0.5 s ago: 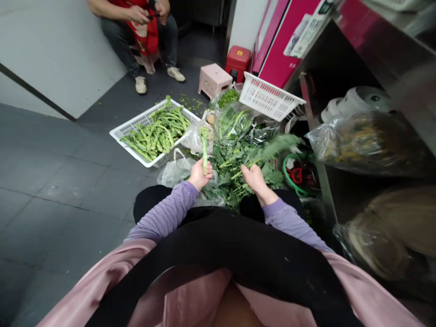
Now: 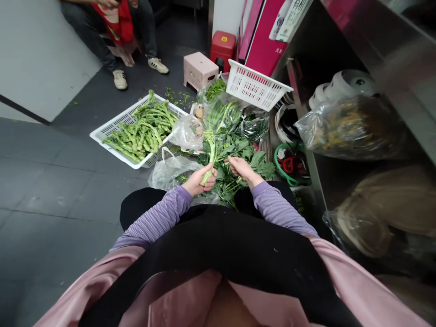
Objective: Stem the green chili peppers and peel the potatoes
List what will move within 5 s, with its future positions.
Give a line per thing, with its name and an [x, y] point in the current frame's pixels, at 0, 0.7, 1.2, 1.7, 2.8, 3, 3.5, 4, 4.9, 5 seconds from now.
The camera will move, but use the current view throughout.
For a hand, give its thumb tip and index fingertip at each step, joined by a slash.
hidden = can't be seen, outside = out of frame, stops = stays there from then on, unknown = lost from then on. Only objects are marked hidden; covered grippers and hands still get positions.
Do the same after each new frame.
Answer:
pale green broccolini stalk: [212, 159] [202, 154] [216, 164] [218, 165] [220, 157] [218, 160] [176, 140] hidden hidden hidden
branching broccolini stalk: hidden hidden hidden hidden hidden hidden hidden [219, 154] [234, 145] [234, 144]
handful of small green sprigs: hidden hidden hidden [232, 160] hidden hidden [226, 166] [249, 142] [293, 198] [296, 197]
left hand: [213, 163]/[215, 175] [201, 156]/[203, 173] [217, 171]/[213, 186] [213, 169]/[207, 189] [218, 175]/[213, 182] [218, 176]/[214, 183] [186, 147]/[185, 156] [216, 165]/[215, 162] [231, 156]/[228, 154] [231, 156]/[228, 154]
right hand: [227, 155]/[227, 163] [219, 179]/[224, 183] [216, 143]/[220, 146] [222, 147]/[225, 149] [224, 148]/[231, 152] [223, 150]/[230, 152] [219, 165]/[221, 163] [241, 141]/[245, 144] [293, 202]/[301, 202] [292, 203]/[304, 203]

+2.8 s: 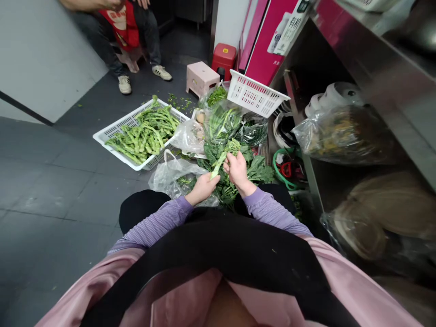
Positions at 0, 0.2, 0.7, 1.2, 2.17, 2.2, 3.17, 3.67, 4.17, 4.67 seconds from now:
pale green broccolini stalk: [221, 160] [220, 163] [179, 142] hidden hidden hidden hidden hidden hidden hidden
branching broccolini stalk: hidden hidden hidden [219, 158] [234, 149] [234, 148] [222, 147] [211, 146] [206, 146] [199, 150]
handful of small green sprigs: hidden hidden [226, 169] [249, 146] [291, 202] [294, 201] hidden hidden hidden hidden
left hand: [219, 177]/[214, 184] [219, 178]/[214, 185] [188, 150]/[187, 158] [216, 168]/[215, 166] [231, 160]/[228, 158] [231, 160]/[228, 157] unknown
right hand: [226, 151]/[232, 155] [225, 153]/[231, 155] [220, 168]/[222, 166] [241, 145]/[245, 148] [291, 206]/[298, 206] [290, 207]/[302, 207] [209, 156]/[214, 165] [212, 138]/[217, 148] [207, 148]/[210, 153] unknown

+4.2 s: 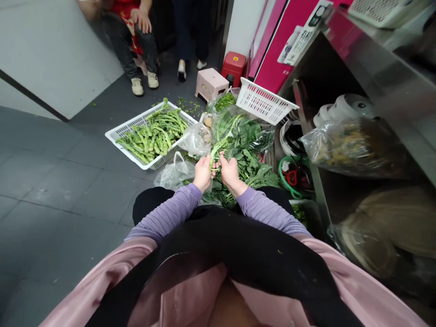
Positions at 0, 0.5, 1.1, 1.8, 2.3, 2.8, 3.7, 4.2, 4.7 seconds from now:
branching broccolini stalk: [216, 150] [208, 153] [213, 151] [211, 155] [214, 157] [218, 155] [225, 156] [224, 159] [228, 159]
left hand: [212, 152]/[213, 162] [206, 152]/[209, 158] [213, 154]/[212, 158] [211, 156]/[215, 161] [213, 156]/[217, 164] [215, 157]/[219, 166] [223, 166]/[220, 166] [223, 168]/[219, 167] [226, 169]/[222, 168]

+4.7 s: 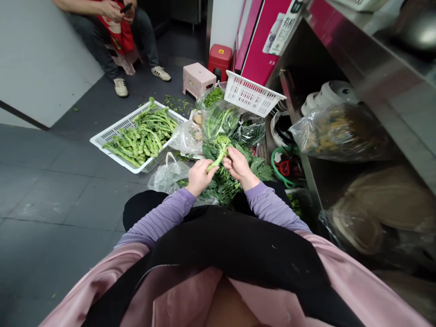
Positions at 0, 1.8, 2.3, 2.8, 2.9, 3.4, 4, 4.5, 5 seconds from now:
branching broccolini stalk: [220, 156] [155, 138] [155, 138] [155, 138] [155, 138] [155, 138] hidden hidden hidden
slender leafy broccolini stalk: hidden hidden hidden hidden hidden [163, 187] [220, 172] [219, 159] [209, 151]
translucent white plastic bag: [168, 177] [168, 177] [176, 183] [181, 187] [182, 188] [185, 193] [165, 178] stops
handful of small green sprigs: hidden [219, 158] [222, 163] [220, 165] [218, 168] hidden hidden hidden hidden
right hand: [224, 148]/[228, 150] [215, 160]/[218, 161] [218, 164]/[219, 164] [218, 168]/[217, 166] [217, 171]/[214, 170] [204, 185]/[199, 182] [223, 163]/[232, 171] unknown

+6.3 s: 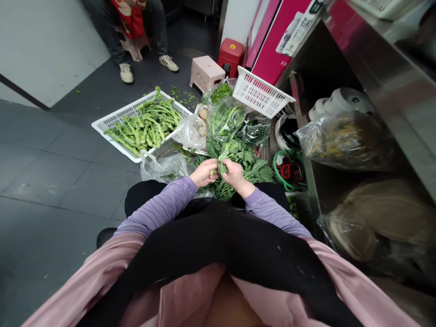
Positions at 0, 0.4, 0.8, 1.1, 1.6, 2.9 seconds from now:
slender leafy broccolini stalk: [221, 160] [220, 154] [217, 153] [219, 152] [220, 153] [216, 153]
left hand: [225, 164]/[219, 165] [222, 165]/[217, 163] [223, 160]/[217, 161] [220, 161]/[216, 160] [219, 163]/[216, 161] [213, 155]/[214, 167]
right hand: [217, 168]/[216, 165] [220, 156]/[222, 162] unknown

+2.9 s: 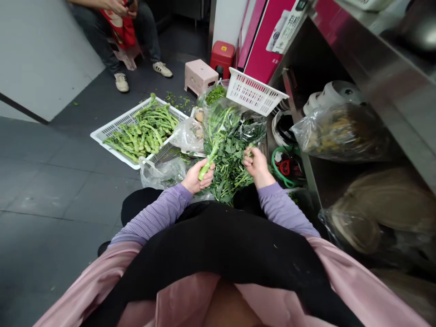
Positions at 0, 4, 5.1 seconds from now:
large leafy broccolini stalk: hidden [183, 191] [220, 158]
left hand: [211, 156]/[212, 168] [182, 180]/[183, 180] [213, 165]/[215, 172]
right hand: [240, 147]/[245, 150] [225, 180]/[222, 177] [219, 156]/[221, 161]

